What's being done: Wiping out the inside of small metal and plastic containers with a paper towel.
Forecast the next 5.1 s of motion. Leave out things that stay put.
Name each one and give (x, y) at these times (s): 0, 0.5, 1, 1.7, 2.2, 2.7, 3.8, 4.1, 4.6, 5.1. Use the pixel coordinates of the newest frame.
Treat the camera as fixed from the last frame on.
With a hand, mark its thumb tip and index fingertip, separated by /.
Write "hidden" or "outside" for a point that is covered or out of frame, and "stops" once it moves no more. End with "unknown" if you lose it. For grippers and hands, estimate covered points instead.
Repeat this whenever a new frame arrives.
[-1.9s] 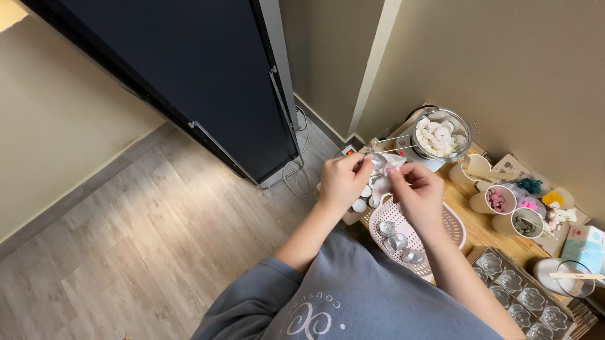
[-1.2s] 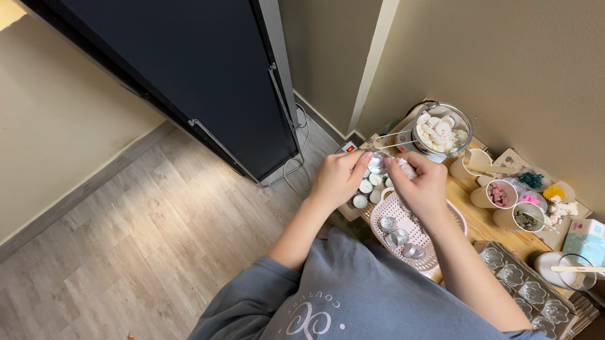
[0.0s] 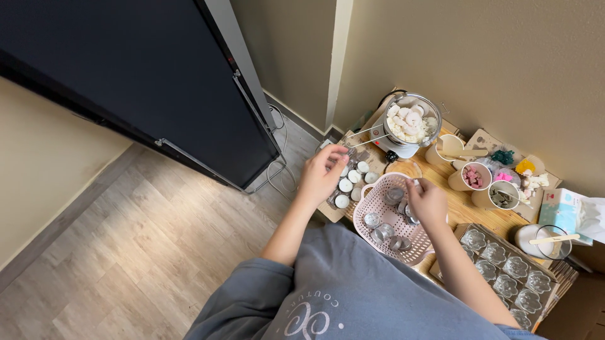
crumpled white paper towel: (416, 185) (400, 172) (428, 180) (431, 190) (429, 182) (406, 169) (392, 195) (386, 181) (389, 190) (383, 174)
small metal tealight cup: hidden hidden hidden (383, 214) (400, 174) (392, 172) (383, 175) (383, 178) (387, 189) (380, 175)
left hand: (347, 157)/(345, 150) (389, 177)/(386, 180) (374, 212)/(379, 207) (377, 226)/(381, 206) (402, 192)/(405, 165) (400, 192)/(406, 160) (395, 177)/(387, 170) (394, 184)/(390, 172) (393, 209)/(401, 188) (386, 192)/(388, 182)
right hand: (407, 181)/(413, 183) (400, 175)/(398, 163) (441, 176)/(436, 177) (445, 187)/(439, 187) (433, 178)/(438, 169) (408, 179)/(410, 165) (392, 183)/(381, 175) (393, 193)/(381, 180) (406, 207)/(387, 196) (409, 201)/(384, 170)

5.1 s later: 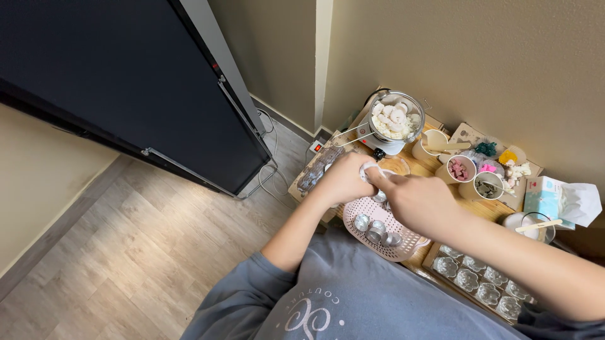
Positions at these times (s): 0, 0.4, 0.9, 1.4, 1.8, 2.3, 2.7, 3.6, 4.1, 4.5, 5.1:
crumpled white paper towel: (369, 172) (368, 180) (360, 172) (366, 171) (364, 166) (379, 166) (397, 145) (419, 149) (416, 150) (425, 146) (434, 149)
small metal tealight cup: (366, 173) (366, 179) (357, 173) (363, 174) (362, 168) (365, 167) (369, 156) (386, 148) (386, 146) (391, 141) (405, 143)
left hand: (372, 189)/(374, 180) (375, 195)/(375, 176) (367, 189)/(363, 181) (369, 186)/(372, 175) (366, 180)/(369, 168) (374, 189)/(378, 173) (380, 181)/(382, 158) (393, 166)/(398, 141) (394, 163)/(399, 138) (402, 160)/(406, 132) (413, 163)/(413, 133)
right hand: (395, 197)/(369, 168) (385, 197)/(361, 184) (377, 196)/(352, 176) (382, 195)/(360, 168) (386, 193)/(357, 172) (406, 184)/(369, 170) (418, 162)/(402, 146) (425, 155)/(424, 137) (422, 157)/(420, 139) (449, 142)/(430, 133) (432, 140)/(448, 137)

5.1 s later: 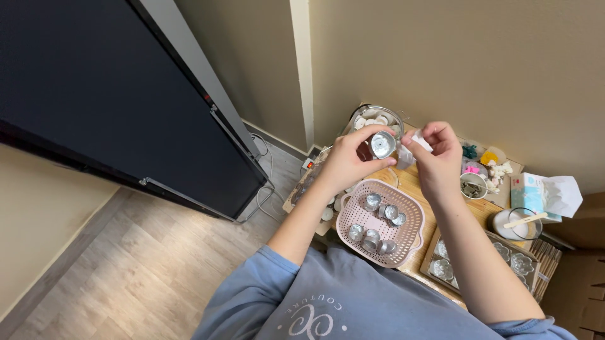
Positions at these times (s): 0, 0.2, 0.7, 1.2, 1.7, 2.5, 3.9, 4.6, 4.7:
crumpled white paper towel: (411, 147) (409, 138) (399, 138) (391, 145) (394, 140) (390, 132) (396, 146) (401, 148) (402, 145)
left hand: (392, 163)/(389, 135) (392, 161)/(390, 133) (393, 165)/(390, 129) (391, 166)/(389, 127) (387, 156)/(384, 144) (374, 138)/(376, 128) (382, 149)/(383, 137) (388, 148)/(389, 140) (387, 144)/(390, 136)
right hand: (408, 140)/(423, 135) (411, 135)/(421, 123) (410, 141)/(412, 132) (392, 152)/(389, 142) (398, 150)/(401, 141) (393, 151)/(392, 139) (397, 155)/(400, 156) (399, 157)/(405, 160) (398, 154)/(398, 154)

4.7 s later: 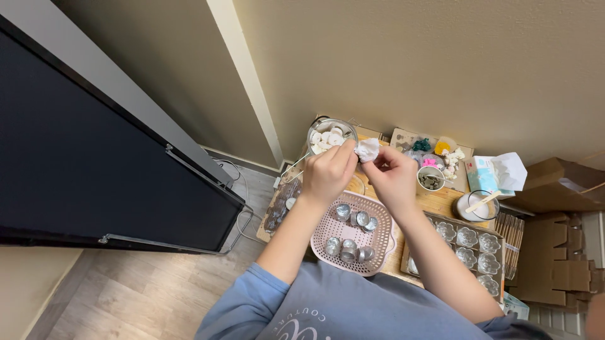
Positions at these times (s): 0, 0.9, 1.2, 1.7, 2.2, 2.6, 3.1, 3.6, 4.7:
crumpled white paper towel: (368, 149) (377, 155) (374, 156) (372, 163) (375, 161) (382, 156) stops
left hand: (352, 152)/(354, 144) (356, 153)/(357, 144) (361, 162)/(362, 151) (358, 162)/(357, 157) (359, 157)/(360, 150) (367, 159)/(368, 154) (365, 160)/(362, 160) (363, 155)/(363, 153) (369, 162)/(370, 154)
right hand: (366, 158)/(366, 157) (368, 164)/(363, 165) (371, 167)/(381, 172) (370, 174)/(373, 175) (369, 168)/(365, 172) (379, 167)/(380, 171) (380, 170)/(384, 173) (374, 170)/(372, 176) (380, 172)/(379, 172)

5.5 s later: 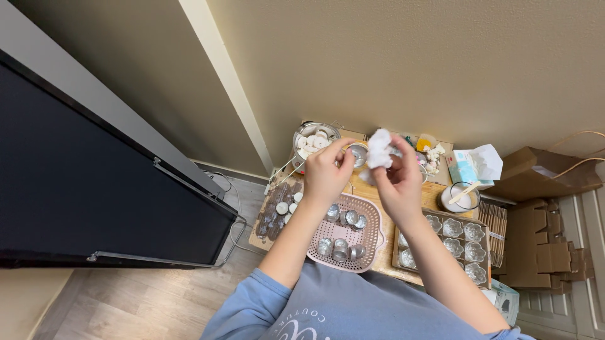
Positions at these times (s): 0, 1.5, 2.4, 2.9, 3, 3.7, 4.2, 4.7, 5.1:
crumpled white paper towel: (379, 151) (381, 187) (385, 168) (371, 182) (381, 186) (399, 174) (412, 157) (397, 170) (391, 188)
small metal tealight cup: (356, 156) (368, 168) (369, 172) (366, 169) (365, 168) (380, 167) (377, 164) (380, 175) (379, 180)
left hand: (349, 152)/(350, 141) (379, 174)/(379, 156) (379, 180)/(381, 162) (378, 183)/(368, 176) (379, 183)/(373, 168) (393, 179)/(388, 162) (363, 167)/(376, 145) (364, 174)/(381, 159) (372, 168)/(373, 160)
right hand: (377, 164)/(387, 140) (381, 178)/(369, 167) (395, 172)/(387, 158) (384, 190)/(371, 176) (401, 189)/(384, 183) (388, 170)/(391, 167) (413, 166)/(427, 149) (403, 181)/(398, 166) (399, 191)/(404, 177)

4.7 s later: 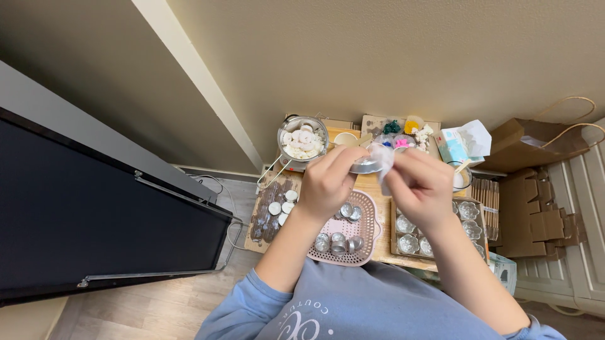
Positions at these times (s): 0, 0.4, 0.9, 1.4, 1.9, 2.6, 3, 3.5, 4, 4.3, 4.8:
crumpled white paper towel: (383, 159) (377, 178) (380, 166) (366, 176) (380, 165) (393, 179) (389, 192) (385, 199) stops
small metal tealight cup: (366, 165) (366, 170) (366, 176) (368, 179) (370, 181) (330, 184) (329, 192) (327, 193) (332, 191) stops
left hand: (350, 166)/(364, 150) (357, 159)/(356, 151) (356, 167)/(354, 163) (362, 166)/(354, 163) (361, 179)/(355, 179) (326, 188)/(321, 181) (329, 197)/(321, 192) (327, 193)/(318, 188) (339, 223)/(328, 215) (342, 228)/(328, 219) (337, 226)/(328, 218)
right hand: (389, 169)/(383, 154) (385, 181)/(389, 166) (385, 164)/(390, 165) (374, 179)/(383, 176) (378, 167)/(382, 166) (404, 176)/(401, 175) (398, 190)/(395, 189) (393, 196)/(389, 197) stops

